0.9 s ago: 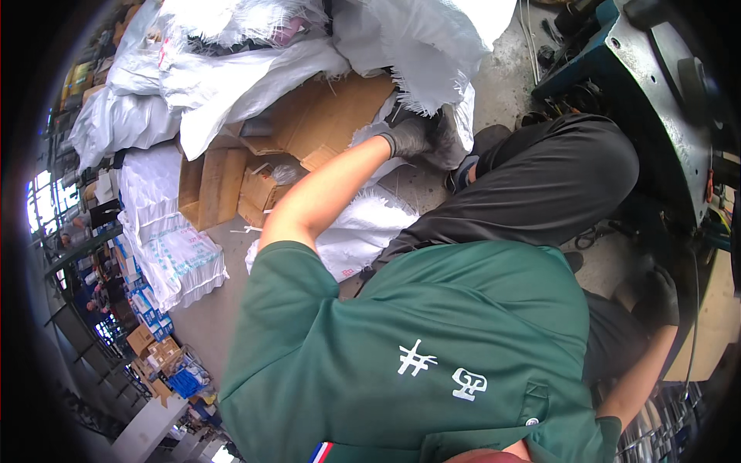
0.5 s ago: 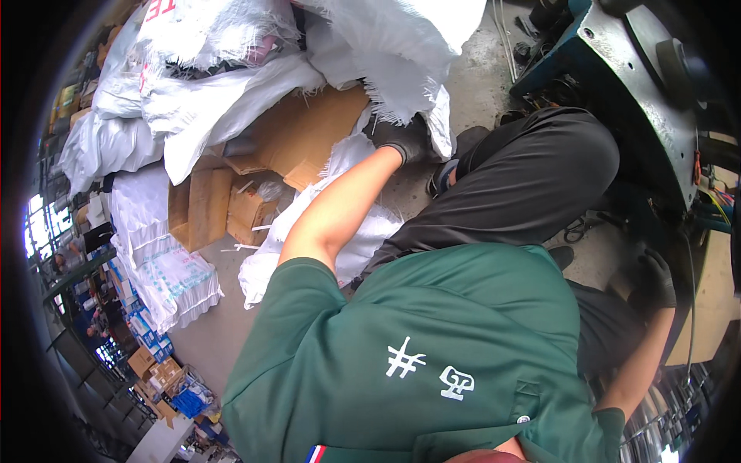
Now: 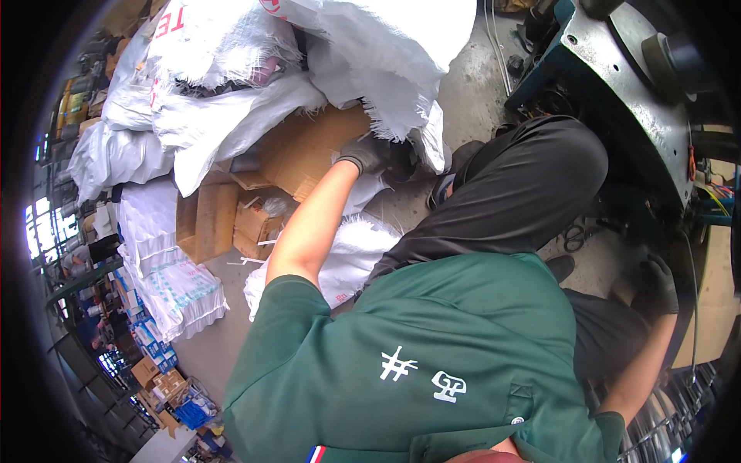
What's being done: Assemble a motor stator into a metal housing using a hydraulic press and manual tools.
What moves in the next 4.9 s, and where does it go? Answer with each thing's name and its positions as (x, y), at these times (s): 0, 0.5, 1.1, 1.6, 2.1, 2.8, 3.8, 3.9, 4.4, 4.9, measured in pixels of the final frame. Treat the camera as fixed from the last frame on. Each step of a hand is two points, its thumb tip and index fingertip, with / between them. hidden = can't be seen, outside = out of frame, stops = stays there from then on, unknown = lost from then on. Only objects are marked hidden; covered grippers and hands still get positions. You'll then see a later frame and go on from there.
crumpled grey stained rag: (401, 164) (400, 186) (448, 101) (505, 74) (499, 63) (497, 73) (483, 67) (480, 64) (467, 52) (471, 56)
small crumpled white woven sack: (345, 252) (345, 252) (345, 252) (345, 252) (326, 250) (323, 246) (291, 253) (284, 258) (268, 280) (260, 294)
left hand: (383, 160)/(380, 144) (418, 152)/(409, 138) (441, 131)/(439, 112) (465, 57)/(460, 36) (356, 263)/(348, 260) (316, 239)/(312, 237) (257, 269)/(254, 262) (256, 274)/(253, 267) (292, 284)/(289, 275) (357, 244)/(354, 234)
right hand: (645, 276)/(646, 257) (650, 264)/(648, 251) (656, 258)/(654, 246) (525, 84)/(509, 45) (498, 45)/(494, 33) (489, 56)/(483, 39) (492, 64)/(478, 42) (488, 61)/(478, 42) (479, 57)/(473, 40) (480, 58)/(474, 39)

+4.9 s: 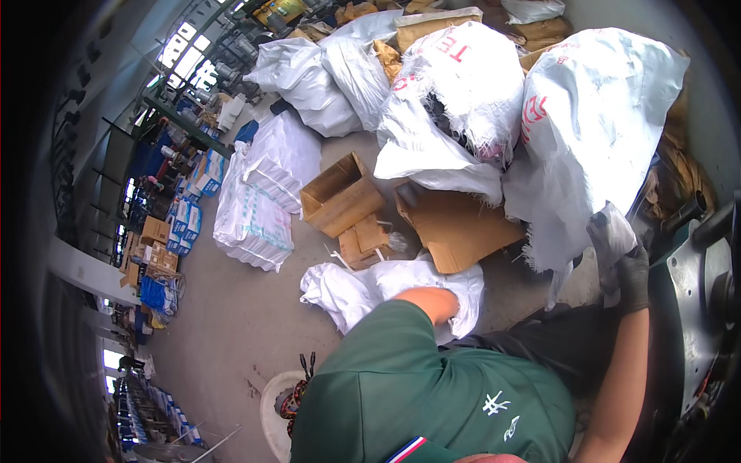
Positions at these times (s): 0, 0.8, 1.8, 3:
crumpled grey stained rag: (610, 243) (608, 244) (602, 240) (510, 223)
small crumpled white woven sack: (391, 289) (471, 311) stops
large white woven sack with frayed edge: (591, 133) (591, 133) (591, 133) (610, 140)
left hand: (447, 317)/(447, 309) (522, 288)/(530, 273) (528, 247)/(526, 235) (514, 189)/(525, 186)
right hand: (615, 249)/(619, 232) (614, 256)/(616, 233) (609, 250)/(617, 233) (578, 204)/(596, 185)

